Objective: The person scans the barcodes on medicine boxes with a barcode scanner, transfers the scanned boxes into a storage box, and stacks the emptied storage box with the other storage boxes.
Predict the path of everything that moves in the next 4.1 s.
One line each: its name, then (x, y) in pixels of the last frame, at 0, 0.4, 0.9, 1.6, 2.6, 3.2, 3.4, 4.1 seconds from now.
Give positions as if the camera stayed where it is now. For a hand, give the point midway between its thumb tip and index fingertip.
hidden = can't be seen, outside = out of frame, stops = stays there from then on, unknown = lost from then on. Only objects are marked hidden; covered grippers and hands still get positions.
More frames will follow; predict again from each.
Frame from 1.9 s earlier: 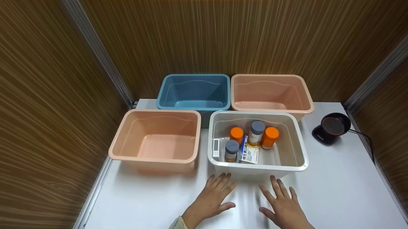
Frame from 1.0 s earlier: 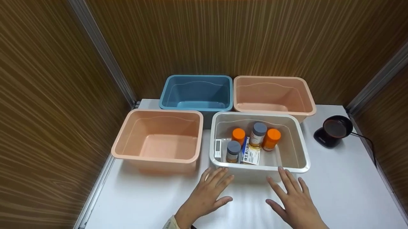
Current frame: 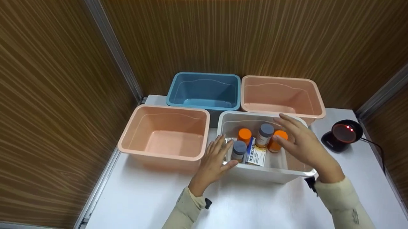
grey-capped medicine bottle: (264, 135) (264, 135) (264, 135) (263, 136) (257, 136) (257, 132) (259, 125) (255, 104)
right hand: (276, 128) (270, 112) (269, 122) (265, 126) (258, 131) (258, 127) (261, 121) (259, 97)

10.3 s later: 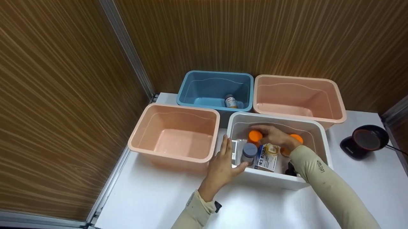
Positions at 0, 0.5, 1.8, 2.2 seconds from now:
orange medicine bottle: (254, 138) (255, 138) (259, 118) hidden
right hand: (257, 134) (255, 137) (264, 109) unknown

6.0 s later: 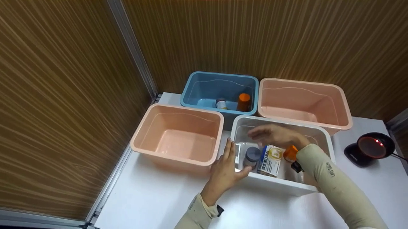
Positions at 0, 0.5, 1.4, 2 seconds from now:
grey-capped medicine bottle: (252, 157) (252, 157) (254, 152) (259, 136)
right hand: (256, 138) (253, 156) (256, 147) (262, 129)

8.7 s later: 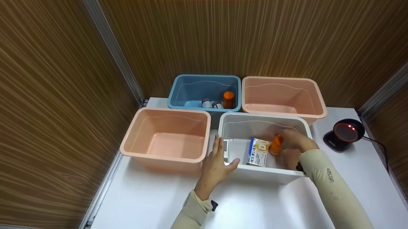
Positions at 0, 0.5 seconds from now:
orange medicine bottle: (277, 144) (270, 137)
right hand: (282, 141) (273, 131)

